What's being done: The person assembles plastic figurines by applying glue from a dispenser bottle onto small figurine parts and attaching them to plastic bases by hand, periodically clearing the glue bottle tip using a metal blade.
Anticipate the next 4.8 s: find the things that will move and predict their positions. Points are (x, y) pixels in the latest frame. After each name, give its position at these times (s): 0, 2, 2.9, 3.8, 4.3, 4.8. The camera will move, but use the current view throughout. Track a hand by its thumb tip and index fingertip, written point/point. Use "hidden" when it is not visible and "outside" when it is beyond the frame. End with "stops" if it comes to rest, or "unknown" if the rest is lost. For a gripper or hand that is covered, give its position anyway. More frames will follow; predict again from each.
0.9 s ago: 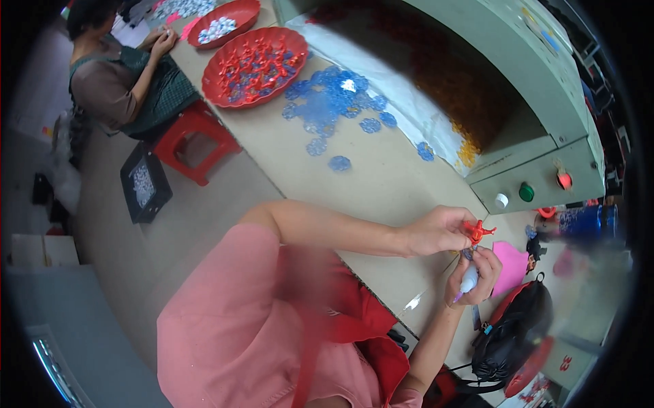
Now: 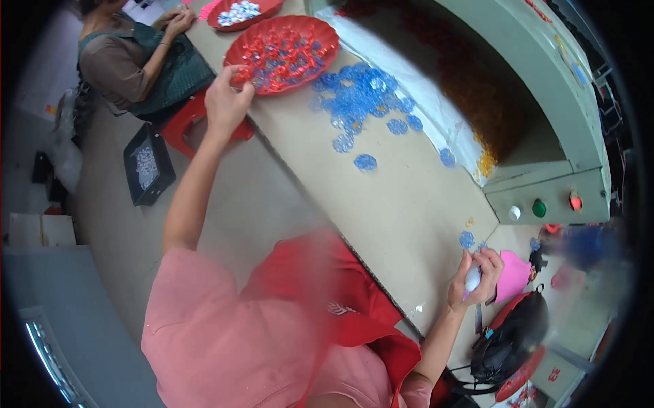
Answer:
white glue bottle with purple nozzle: (472, 278) (448, 316) (434, 345) (431, 346) (434, 342) (432, 337)
red plastic figurine: hidden (445, 72) (442, 261) (440, 265) (448, 265) hidden
left hand: (249, 83)/(244, 68) (441, 78)/(450, 68) (438, 251)/(449, 245) (440, 256)/(448, 253) (443, 267)/(457, 252) unknown
right hand: (471, 250)/(478, 254) (436, 298)/(453, 297) (419, 335)/(453, 333) (415, 340)/(447, 335) (422, 333)/(450, 330) (423, 326)/(447, 322)

